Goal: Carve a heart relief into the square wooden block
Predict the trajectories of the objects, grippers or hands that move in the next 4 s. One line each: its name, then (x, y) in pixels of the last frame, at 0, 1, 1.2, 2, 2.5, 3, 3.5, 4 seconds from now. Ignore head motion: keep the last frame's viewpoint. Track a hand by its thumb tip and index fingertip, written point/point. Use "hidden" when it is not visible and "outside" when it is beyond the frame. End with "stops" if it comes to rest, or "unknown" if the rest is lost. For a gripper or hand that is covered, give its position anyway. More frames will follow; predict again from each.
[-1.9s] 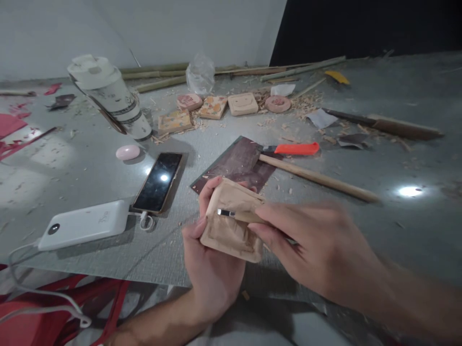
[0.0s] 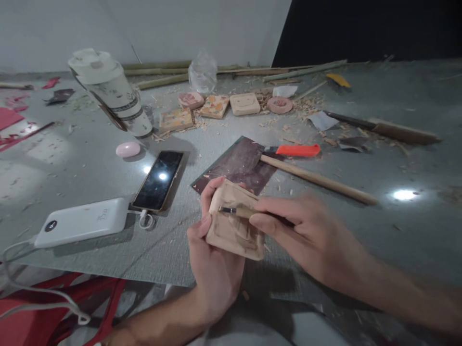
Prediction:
small wooden-handled carving chisel: (258, 215) (256, 213) (253, 211) (260, 216) (260, 216) (258, 211) (264, 212) (272, 209)
left hand: (207, 206)/(222, 184) (207, 204)/(217, 179) (205, 199)/(220, 177) (208, 198)/(223, 179) (215, 198)/(225, 180) (209, 200)/(224, 179) (209, 201)/(224, 176) (217, 220)/(246, 180)
right hand: (251, 215)/(278, 239) (249, 212)/(272, 239) (251, 201)/(277, 233) (259, 217)/(270, 234) (258, 216)/(277, 238) (253, 208)/(279, 237) (258, 214)/(280, 234) (268, 207)/(281, 228)

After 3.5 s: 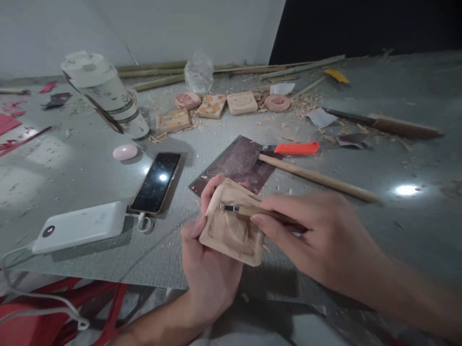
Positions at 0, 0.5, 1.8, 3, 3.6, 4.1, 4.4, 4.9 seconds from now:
square wooden block with heart relief: (232, 222) (235, 229) (235, 207) (242, 215) (241, 217) (239, 217) (239, 218) (234, 216)
small wooden-handled carving chisel: (261, 213) (269, 210) (263, 216) (260, 220) (259, 220) (257, 221) (260, 219) (254, 219)
left hand: (205, 203)/(220, 177) (212, 223)/(243, 181) (205, 165)/(246, 166) (206, 176)/(259, 181) (206, 177)/(258, 183) (202, 177)/(254, 183) (209, 175)/(253, 185) (200, 172)/(249, 180)
right hand: (255, 215)/(278, 235) (265, 208)/(279, 229) (270, 219)/(277, 232) (262, 222)/(278, 238) (259, 221)/(275, 236) (255, 223)/(276, 242) (261, 220)/(275, 233) (252, 218)/(281, 240)

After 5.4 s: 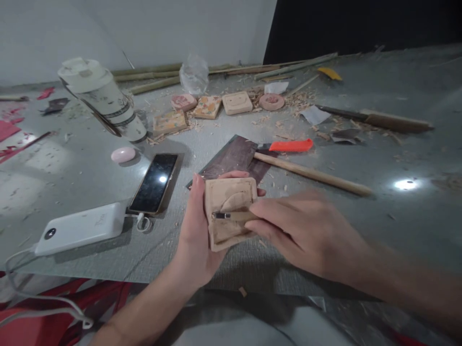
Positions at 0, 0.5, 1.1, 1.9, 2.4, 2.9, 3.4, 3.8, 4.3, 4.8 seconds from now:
square wooden block with heart relief: (232, 212) (231, 212) (229, 209) (220, 205) (211, 203) (214, 206) (218, 209) (224, 217) (224, 217) (225, 213)
small wooden-handled carving chisel: (251, 217) (256, 200) (278, 191) (262, 209) (271, 185) (267, 189) (269, 190) (270, 194) (264, 191) (268, 186)
left hand: (196, 171)/(244, 178) (199, 170)/(245, 174) (194, 171)/(239, 165) (187, 167)/(231, 163) (170, 167)/(217, 158) (171, 167)/(217, 162) (180, 169)/(227, 167) (186, 172)/(242, 169) (190, 171)/(222, 172) (215, 236)/(223, 203)
right hand: (249, 219)/(265, 233) (253, 200)/(272, 225) (271, 189)/(272, 195) (259, 211)/(262, 207) (266, 190)/(271, 196) (264, 193)/(268, 199) (267, 190)/(275, 205) (265, 193)/(286, 210) (259, 191)/(279, 203) (259, 188)/(274, 196)

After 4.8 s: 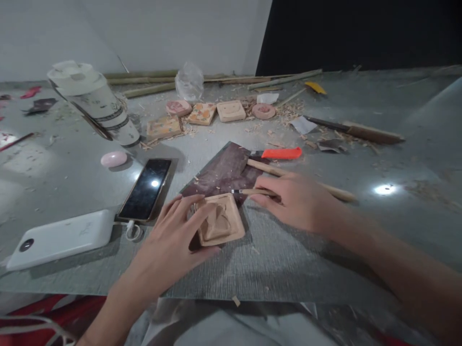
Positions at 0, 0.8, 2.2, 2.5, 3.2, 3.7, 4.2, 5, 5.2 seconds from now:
square wooden block with heart relief: (219, 219) (229, 238) stops
small wooden-handled carving chisel: (260, 192) (257, 212) (258, 216) (259, 216) (257, 215) (256, 215) (254, 215) stops
left hand: (209, 243)/(217, 209) (212, 257)/(227, 235) (212, 259)/(228, 244) (210, 257)/(230, 242) (212, 257)/(227, 243) (211, 255)/(226, 244) (212, 259)/(225, 245) (212, 263)/(228, 242) (213, 263)/(228, 244)
right hand: (252, 194)/(266, 202) (256, 212)/(275, 224) (256, 218)/(272, 228) (254, 216)/(271, 227) (252, 215)/(270, 226) (252, 215)/(267, 224) (250, 214)/(265, 224) stops

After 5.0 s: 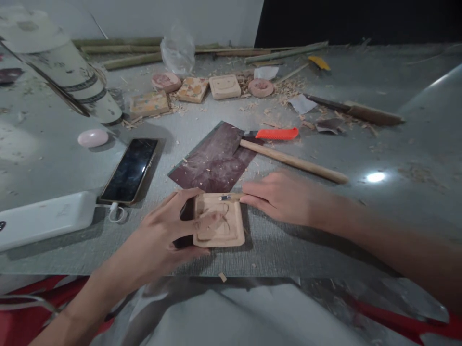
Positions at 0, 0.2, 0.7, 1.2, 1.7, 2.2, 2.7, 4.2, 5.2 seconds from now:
small wooden-handled carving chisel: (243, 197) (243, 197) (235, 197) (240, 197) (239, 198) (237, 196) (233, 198) (230, 199) (226, 198)
right hand: (241, 196)/(255, 205) (240, 195)/(255, 205) (230, 197)/(251, 206) (236, 196)/(254, 208) (233, 198)/(250, 207) (231, 197)/(247, 204) (229, 196)/(246, 204) (225, 197)/(244, 207) (224, 196)/(238, 205)

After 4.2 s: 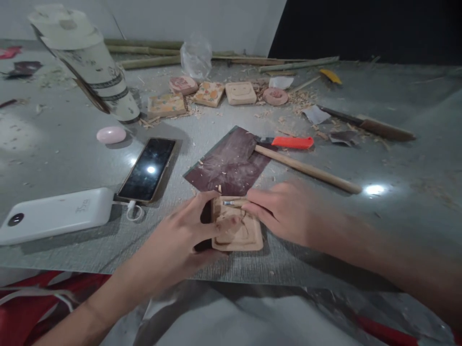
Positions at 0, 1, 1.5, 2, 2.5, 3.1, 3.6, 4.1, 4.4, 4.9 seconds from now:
small wooden-handled carving chisel: (246, 204) (241, 203) (239, 204) (250, 200) (252, 202) (251, 202) (282, 161) (280, 167) (279, 166) (277, 169)
left hand: (217, 246)/(236, 227) (219, 247)/(234, 230) (217, 246)/(236, 228) (218, 245)/(236, 228) (215, 244)/(237, 224) (216, 244)/(233, 228) (222, 252)/(235, 222) (221, 250)/(232, 217) (219, 247)/(231, 207) (219, 249)/(227, 209)
right hand: (242, 202)/(259, 212) (240, 201)/(253, 210) (237, 204)/(250, 210) (245, 199)/(262, 211) (245, 199)/(261, 212) (244, 200)/(263, 211) (282, 170)/(283, 176) (283, 173)/(261, 162) (287, 174)/(282, 179) (280, 173)/(262, 162)

